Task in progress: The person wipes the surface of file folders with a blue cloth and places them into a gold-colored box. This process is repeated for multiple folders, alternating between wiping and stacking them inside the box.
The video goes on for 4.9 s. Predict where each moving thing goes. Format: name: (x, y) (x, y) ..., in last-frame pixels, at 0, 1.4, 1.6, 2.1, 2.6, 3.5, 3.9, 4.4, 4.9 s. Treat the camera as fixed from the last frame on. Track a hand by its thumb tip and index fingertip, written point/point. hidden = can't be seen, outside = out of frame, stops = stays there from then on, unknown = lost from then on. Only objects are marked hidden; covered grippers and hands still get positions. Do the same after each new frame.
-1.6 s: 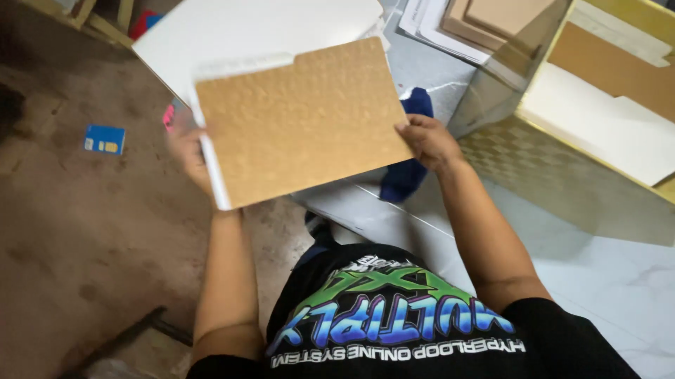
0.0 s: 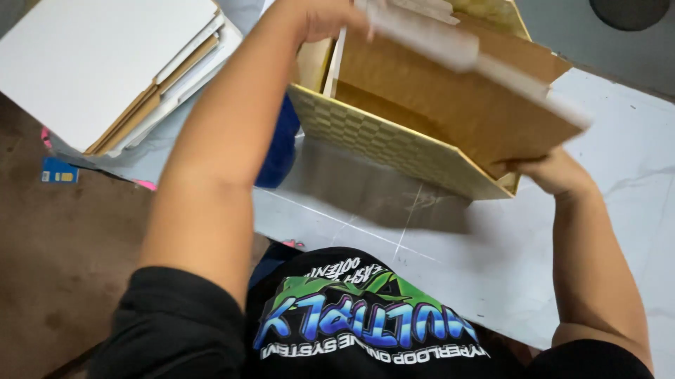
brown file folder: (454, 100) (421, 132) (421, 130) (423, 126) (424, 128) (439, 79) (444, 87) (460, 83) (466, 81)
white file folder: hidden (435, 74) (436, 73) (435, 73) (435, 74) (472, 20) (482, 36) (496, 37) (493, 30)
left hand: (357, 51)/(381, 34) (352, 86)/(373, 73) (354, 74)/(377, 68) (359, 66)/(382, 66) (362, 70)/(385, 68) outside/(412, 0) (403, 9)/(405, 7) (413, 9)/(409, 13) (402, 13)/(402, 8)
right hand: (513, 172)/(509, 151) (476, 111)/(494, 71) (474, 108)/(501, 71) (477, 108)/(490, 83) (479, 101)/(500, 71) (514, 102)/(527, 45) (436, 137)/(426, 133) (407, 152)/(396, 132) (397, 158)/(397, 127)

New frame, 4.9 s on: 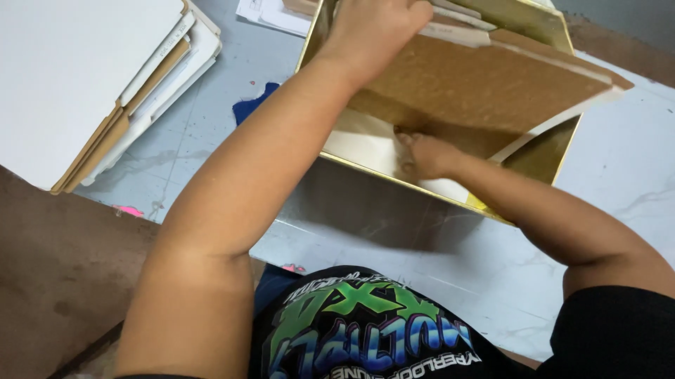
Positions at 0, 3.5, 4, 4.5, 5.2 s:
blue cloth: (253, 107) (253, 107) (253, 107) (215, 121) outside
brown file folder: (485, 93) (416, 136) stops
white file folder: (76, 76) (76, 76) (76, 76) (76, 76) (110, 71)
right hand: (403, 168)/(402, 131) (513, 199)/(535, 140) (269, 173)/(280, 114) (296, 115)/(304, 79) (101, 102)/(80, 81)

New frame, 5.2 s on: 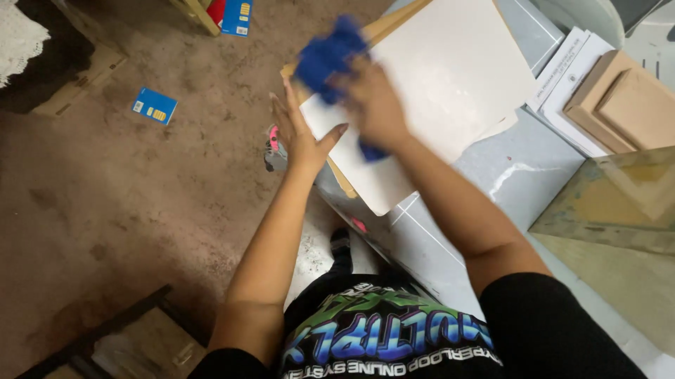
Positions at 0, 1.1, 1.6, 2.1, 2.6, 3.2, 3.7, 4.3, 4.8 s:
blue cloth: (335, 72) (496, 64) (509, 112) (635, 107) (449, 59) (475, 54) (336, 124) (385, 136) (513, 126)
white file folder: (427, 95) (419, 112) (428, 133) (471, 208) (416, 156) (396, 138) (405, 133) (406, 128) (429, 138)
left hand: (346, 127)/(289, 88) (342, 129)/(306, 91) (374, 178)/(358, 163) (354, 156)/(378, 120) (348, 176)/(370, 160) (333, 171)/(358, 152) (336, 159)/(288, 139) (300, 157)/(274, 142) (322, 146)/(313, 125)
right hand: (344, 101)/(339, 78) (466, 82)/(484, 54) (494, 120)/(521, 104) (667, 107)/outside (426, 95)/(432, 57) (464, 61)/(481, 28) (338, 164)/(332, 131) (367, 166)/(363, 145) (493, 136)/(515, 117)

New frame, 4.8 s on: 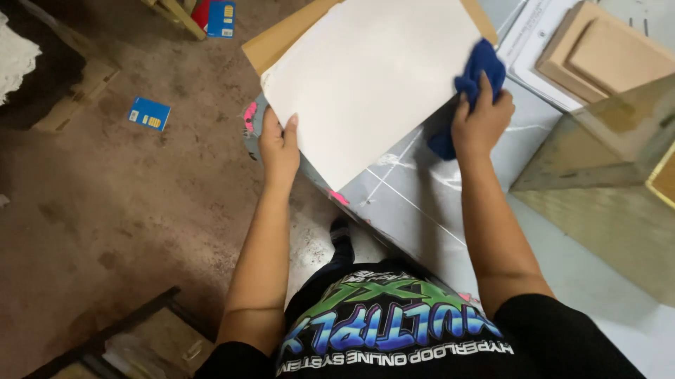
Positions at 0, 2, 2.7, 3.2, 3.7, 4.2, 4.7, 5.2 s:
blue cloth: (477, 84) (425, 118) (425, 118) (425, 118) (425, 118) (425, 118) (425, 118) (439, 149)
white file folder: (371, 82) outside outside (647, 107) (640, 111) outside stops
left hand: (292, 122)/(282, 102) outside (588, 52)/(618, 39) (602, 109)/(621, 103) (519, 156)/(526, 132) (641, 120)/(631, 118) (295, 146)/(294, 132) (278, 141)/(253, 109)
right hand: (463, 100)/(480, 78) outside outside outside outside outside (437, 227)/(452, 185) (434, 174)/(444, 150)

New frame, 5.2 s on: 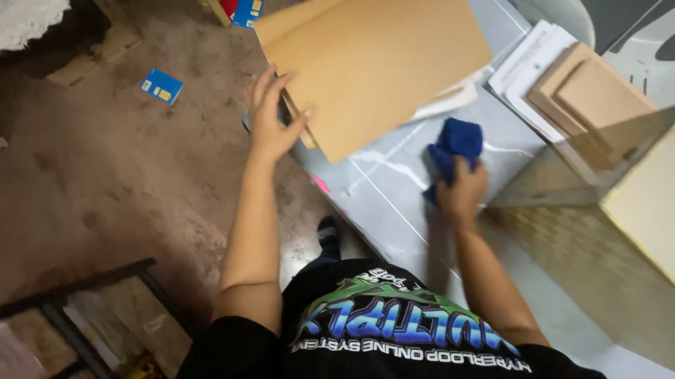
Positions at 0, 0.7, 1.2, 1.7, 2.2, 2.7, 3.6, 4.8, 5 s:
blue cloth: (455, 153) (362, 54) (443, 38) (346, 104) (476, 85) (449, 123) (468, 137) (426, 79) (361, 86)
brown file folder with white tab: (380, 72) (380, 72) (380, 72) (380, 72) (392, 83) (382, 130) (368, 135) (341, 116) (340, 124)
left hand: (306, 114)/(291, 77) (334, 123)/(294, 75) (332, 127)/(285, 75) (324, 127)/(291, 64) (325, 110)/(303, 68) (313, 130)/(298, 102) (300, 138)/(288, 111) (294, 193)/(281, 159) (259, 163)/(251, 139)
right hand: (444, 177)/(458, 155) (341, 77)/(348, 39) (436, 29)/(446, 6) (338, 142)/(337, 102) (485, 56)/(506, 48) (446, 140)/(456, 103) (465, 114)/(491, 111) (449, 41)/(447, 38) (341, 89)/(350, 64)

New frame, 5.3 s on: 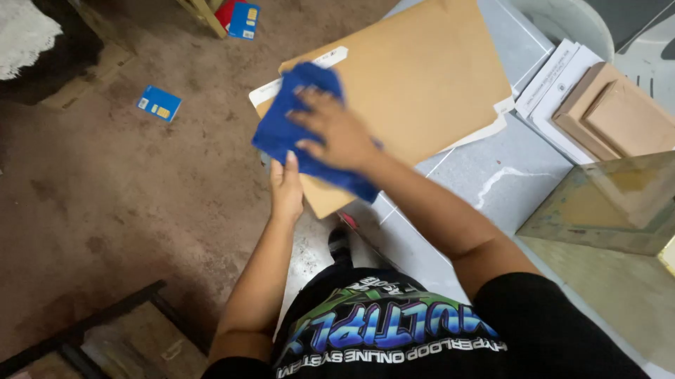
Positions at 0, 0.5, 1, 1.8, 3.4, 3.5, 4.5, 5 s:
blue cloth: (304, 124) (405, 89) (475, 118) (528, 163) stops
brown file folder with white tab: (382, 105) (368, 124) (366, 123) (366, 179) outside outside outside outside
left hand: (292, 156)/(283, 142) (308, 159)/(298, 146) (299, 146)/(299, 142) (270, 195)/(265, 179) unknown
right hand: (302, 148)/(292, 114) (378, 99)/(404, 62) (472, 125)/(485, 98) (486, 139)/(489, 107) outside outside outside outside

